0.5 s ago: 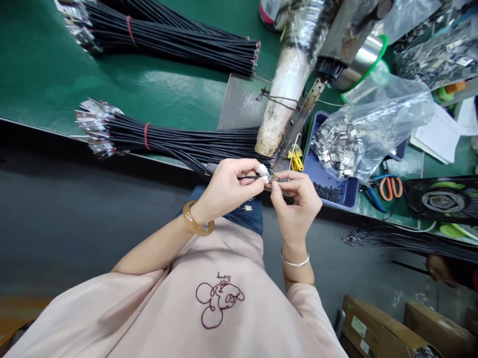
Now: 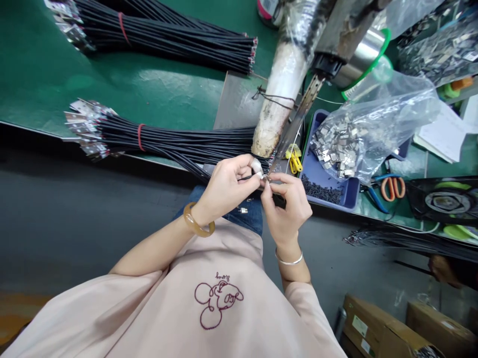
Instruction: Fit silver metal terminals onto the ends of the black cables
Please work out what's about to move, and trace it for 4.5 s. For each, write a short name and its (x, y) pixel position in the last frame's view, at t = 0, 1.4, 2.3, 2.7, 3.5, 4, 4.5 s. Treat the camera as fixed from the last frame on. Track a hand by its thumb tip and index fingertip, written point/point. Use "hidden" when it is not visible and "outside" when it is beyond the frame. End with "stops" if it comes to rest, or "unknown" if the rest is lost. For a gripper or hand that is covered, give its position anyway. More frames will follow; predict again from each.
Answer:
silver metal terminal: (265, 179) (273, 177) (266, 183) (261, 193) (270, 177) (271, 180) (272, 184)
left hand: (260, 179)/(258, 179) (264, 176)/(263, 179) (260, 181)/(259, 184) (261, 190)/(257, 195) (263, 178)/(262, 180) (263, 179)/(262, 182) (261, 182)/(260, 183)

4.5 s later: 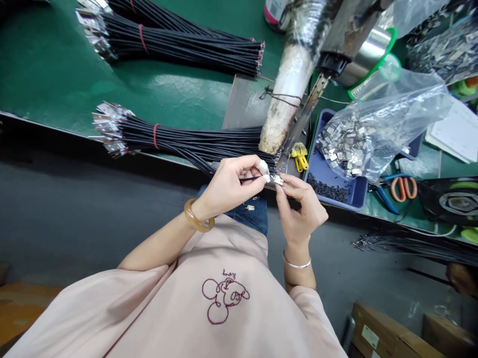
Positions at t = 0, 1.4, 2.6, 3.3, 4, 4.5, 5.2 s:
silver metal terminal: (278, 180) (275, 192) (273, 185) (273, 186) (277, 184) (275, 178) (281, 176)
left hand: (268, 178)/(267, 179) (265, 190)/(256, 200) (264, 187)/(260, 189) (263, 188)/(259, 190) (268, 186)/(269, 188) (271, 179)/(270, 184) (271, 175)/(269, 182)
right hand: (278, 189)/(279, 191) (337, 177)/(338, 178) (279, 182)/(280, 183) (279, 182)/(279, 183) (327, 196)/(325, 184) (278, 182)/(279, 185) (282, 178)/(284, 183)

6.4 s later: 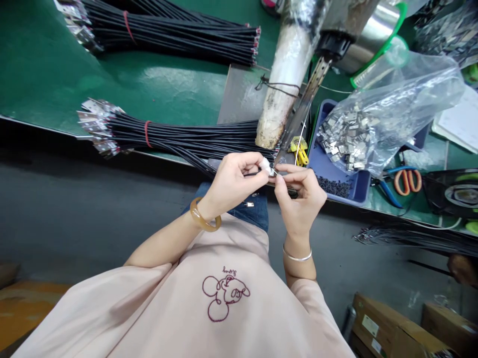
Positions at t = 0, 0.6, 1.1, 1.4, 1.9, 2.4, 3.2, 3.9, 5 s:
silver metal terminal: (277, 173) (276, 174) (264, 199) hidden hidden hidden hidden hidden hidden
silver metal terminal: hidden hidden hidden hidden (332, 170) (324, 176) (271, 182) (277, 174) (280, 165)
left hand: (269, 173)/(267, 180) (269, 173)/(265, 179) (257, 200)/(256, 208) (254, 196)/(258, 195) (253, 169)/(257, 173) (264, 179)/(267, 183) (267, 189)/(269, 185) (267, 179)/(265, 184) (268, 168)/(269, 176)

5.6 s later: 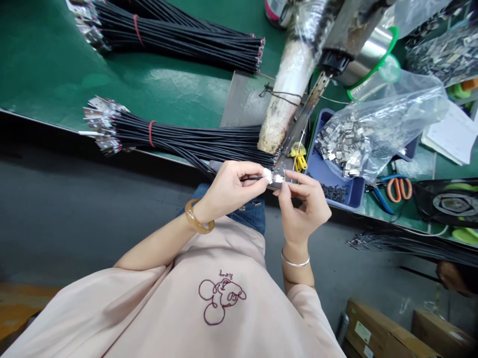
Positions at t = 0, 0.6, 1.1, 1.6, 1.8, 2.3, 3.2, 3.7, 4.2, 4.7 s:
silver metal terminal: (279, 179) (276, 173) (277, 176) (274, 180) (274, 179) (275, 175) (275, 179) (278, 189) (272, 190) (264, 188)
left hand: (269, 181)/(270, 188) (270, 174)/(268, 181) (269, 177)/(267, 187) (268, 180)/(270, 180) (267, 180)/(270, 179) (268, 176)/(270, 175) (268, 181)/(269, 182) (268, 185)/(267, 191) (259, 194)/(260, 195) (255, 192)/(255, 195)
right hand: (281, 186)/(281, 187) (278, 183)/(277, 187) (279, 187)/(279, 192) (275, 186)/(275, 190) (276, 186)/(275, 190) (275, 182)/(275, 186) (277, 188)/(276, 193) (293, 197)/(296, 197) (281, 186)/(282, 188) (267, 189)/(266, 192)

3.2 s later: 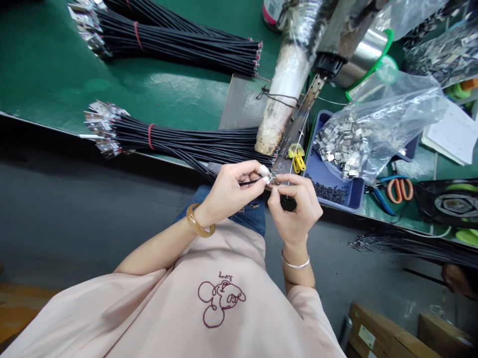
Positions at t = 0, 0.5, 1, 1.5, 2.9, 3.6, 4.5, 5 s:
silver metal terminal: (273, 181) (276, 190) (270, 191) (263, 190) (269, 183) (272, 186) (270, 186) (267, 188)
left hand: (266, 183)/(268, 183) (266, 186)/(266, 193) (257, 196)/(259, 197) (253, 194)/(253, 197) (266, 184)/(261, 186) (265, 187)/(258, 189) (262, 188)/(256, 191) (263, 191)/(258, 193)
right hand: (275, 189)/(274, 194) (291, 198)/(294, 199) (280, 188)/(280, 189) (265, 191)/(265, 194) (284, 183)/(285, 181) (278, 183)/(278, 182) (276, 184)/(275, 184) (273, 185)/(271, 184)

